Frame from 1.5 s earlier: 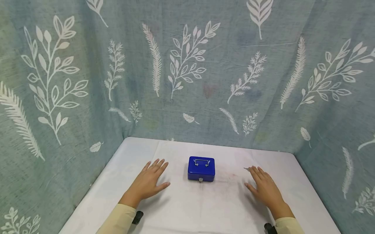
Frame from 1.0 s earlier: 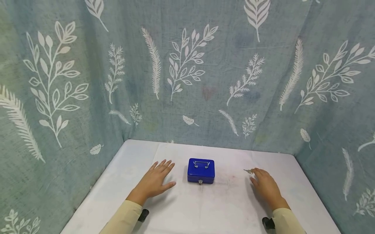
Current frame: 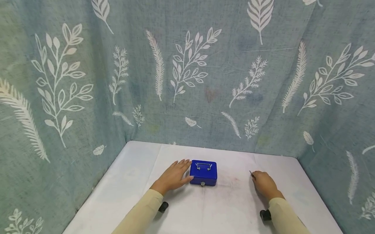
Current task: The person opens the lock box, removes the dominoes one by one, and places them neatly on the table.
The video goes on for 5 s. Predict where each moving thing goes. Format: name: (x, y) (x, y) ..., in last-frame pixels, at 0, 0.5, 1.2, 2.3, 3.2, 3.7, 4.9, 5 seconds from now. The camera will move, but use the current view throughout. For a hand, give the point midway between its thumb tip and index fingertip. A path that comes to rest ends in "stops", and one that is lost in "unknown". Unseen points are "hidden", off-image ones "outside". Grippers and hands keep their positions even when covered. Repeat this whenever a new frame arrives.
small silver keys on a ring: (253, 174) hidden hidden (252, 178) (231, 184) (224, 186) (213, 193) (211, 193)
right hand: (245, 177) (246, 179) (251, 178) (245, 179) (223, 182) (218, 184) (206, 190) (205, 189)

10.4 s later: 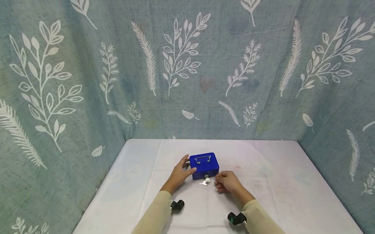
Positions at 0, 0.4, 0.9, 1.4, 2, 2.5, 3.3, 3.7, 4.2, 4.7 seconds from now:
right hand: (209, 178) (214, 165) (210, 156) (209, 157) (210, 160) (212, 162) (212, 163) (213, 167) (212, 166) (211, 160)

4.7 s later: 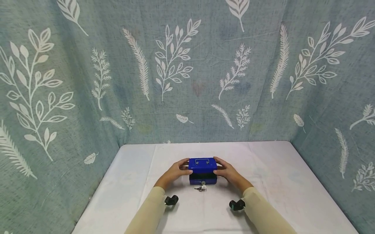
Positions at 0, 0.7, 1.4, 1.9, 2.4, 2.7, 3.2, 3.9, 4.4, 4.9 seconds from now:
left hand: (184, 164) (183, 157) (184, 157) (186, 161) (186, 162) (186, 161) (184, 163) (185, 170) stops

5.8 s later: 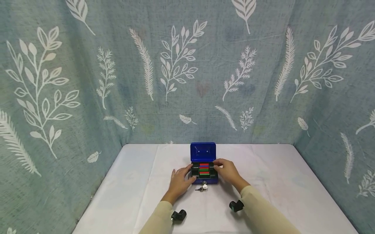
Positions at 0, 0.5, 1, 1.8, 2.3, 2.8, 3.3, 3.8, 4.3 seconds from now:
right hand: (206, 163) (203, 162) (198, 164) (196, 166) (196, 166) (195, 166) (196, 167) (196, 166) (196, 164)

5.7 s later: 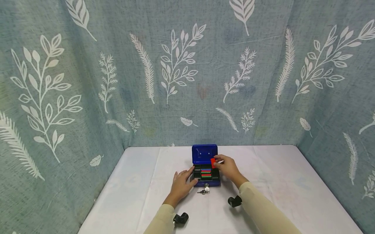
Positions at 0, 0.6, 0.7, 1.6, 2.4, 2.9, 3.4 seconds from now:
red domino: (213, 163) (218, 165) (218, 166) (219, 168) (225, 172) (227, 173) (228, 174)
right hand: (207, 160) (211, 163) (212, 163) (213, 166) (218, 169) stops

